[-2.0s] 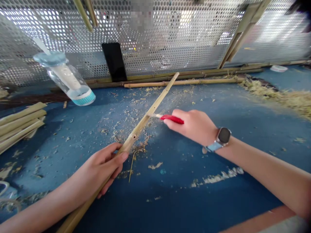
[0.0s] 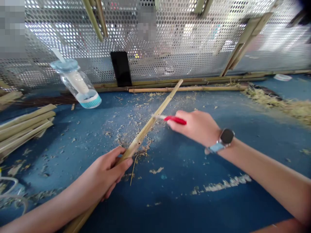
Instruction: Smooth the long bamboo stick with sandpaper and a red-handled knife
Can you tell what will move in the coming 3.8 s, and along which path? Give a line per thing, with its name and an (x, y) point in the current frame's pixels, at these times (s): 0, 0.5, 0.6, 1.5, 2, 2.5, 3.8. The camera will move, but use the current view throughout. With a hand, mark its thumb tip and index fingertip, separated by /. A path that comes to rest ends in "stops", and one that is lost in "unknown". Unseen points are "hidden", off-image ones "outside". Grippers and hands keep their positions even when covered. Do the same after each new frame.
red-handled knife: (172, 119) (158, 141) (171, 122) (168, 129) (171, 123) (172, 122) (164, 136)
right hand: (166, 126)/(179, 130) (161, 136)/(174, 139) (166, 129)/(179, 133) (164, 133)/(179, 136) (167, 128)/(182, 132) (168, 127)/(183, 132) (165, 133)/(180, 137)

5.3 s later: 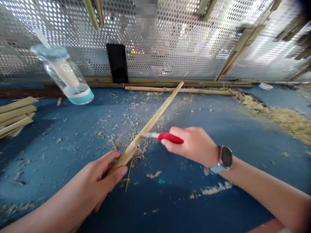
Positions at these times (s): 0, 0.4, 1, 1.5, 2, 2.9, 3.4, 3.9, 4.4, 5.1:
red-handled knife: (164, 137) (174, 121) (178, 117) (184, 109) (174, 118) (177, 115) (185, 108) (171, 124) (187, 106) (190, 105)
left hand: (130, 165)/(124, 168) (130, 164)/(124, 165) (129, 164)/(123, 167) (129, 165)/(121, 173) (129, 164)/(123, 169) (128, 165)/(123, 170) (128, 166)/(124, 168) (127, 166)/(123, 171) (127, 166)/(121, 162) (126, 166)/(121, 164)
right hand: (165, 135)/(179, 139) (172, 124)/(184, 130) (175, 120)/(187, 126) (178, 115)/(190, 122) (171, 122)/(185, 126) (175, 119)/(188, 123) (178, 115)/(190, 122) (174, 121)/(187, 125) (179, 114)/(192, 120) (181, 114)/(193, 119)

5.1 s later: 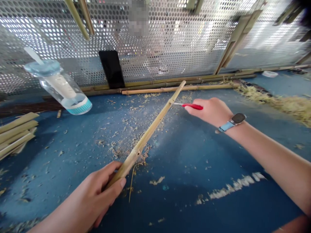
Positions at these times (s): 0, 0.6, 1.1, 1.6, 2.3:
red-handled knife: (189, 106) (175, 122) (181, 111) (178, 114) (177, 112)
left hand: (127, 176)/(123, 171) (128, 175)/(124, 178) (127, 174)/(122, 183) (126, 171)/(120, 178) (129, 173)/(120, 184)
right hand: (180, 115)/(193, 120) (176, 122)/(189, 125) (178, 117)/(191, 121) stops

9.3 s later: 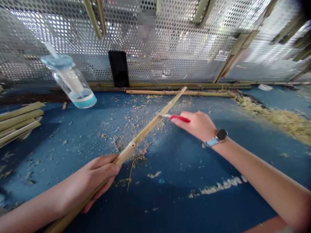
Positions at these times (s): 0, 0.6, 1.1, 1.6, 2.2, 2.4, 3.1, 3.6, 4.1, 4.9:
long bamboo stick: (133, 144) (133, 146) (129, 145) (127, 145) (126, 146) (128, 147) stops
red-handled knife: (175, 117) (186, 106) (185, 108) (154, 142) (150, 152) (148, 153) (149, 153) (156, 142) (153, 145) (155, 144)
left hand: (123, 165)/(113, 178) (129, 162)/(113, 178) (125, 157)/(120, 168) unknown
right hand: (176, 117)/(187, 123) (186, 108)/(197, 111) (182, 112)/(186, 111) (148, 146)/(162, 147) (143, 156)/(158, 158) (142, 157)/(156, 158) (143, 158)/(156, 157) (149, 149)/(162, 149) (150, 142)/(163, 143) (151, 142)/(164, 144)

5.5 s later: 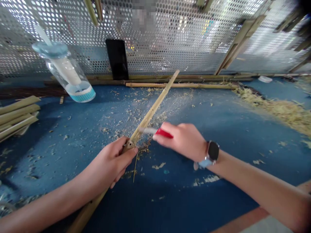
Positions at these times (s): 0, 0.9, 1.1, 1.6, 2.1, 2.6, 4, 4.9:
red-handled knife: (159, 132) (153, 138) (156, 129) (155, 134) (157, 131) (158, 127) (161, 124) (159, 126)
right hand: (156, 130)/(167, 132) (154, 132)/(164, 133) (152, 134)/(164, 133) (151, 137)/(162, 134) (151, 138)/(164, 135) (150, 136)/(163, 133) (154, 131)/(166, 133) (157, 127)/(168, 129)

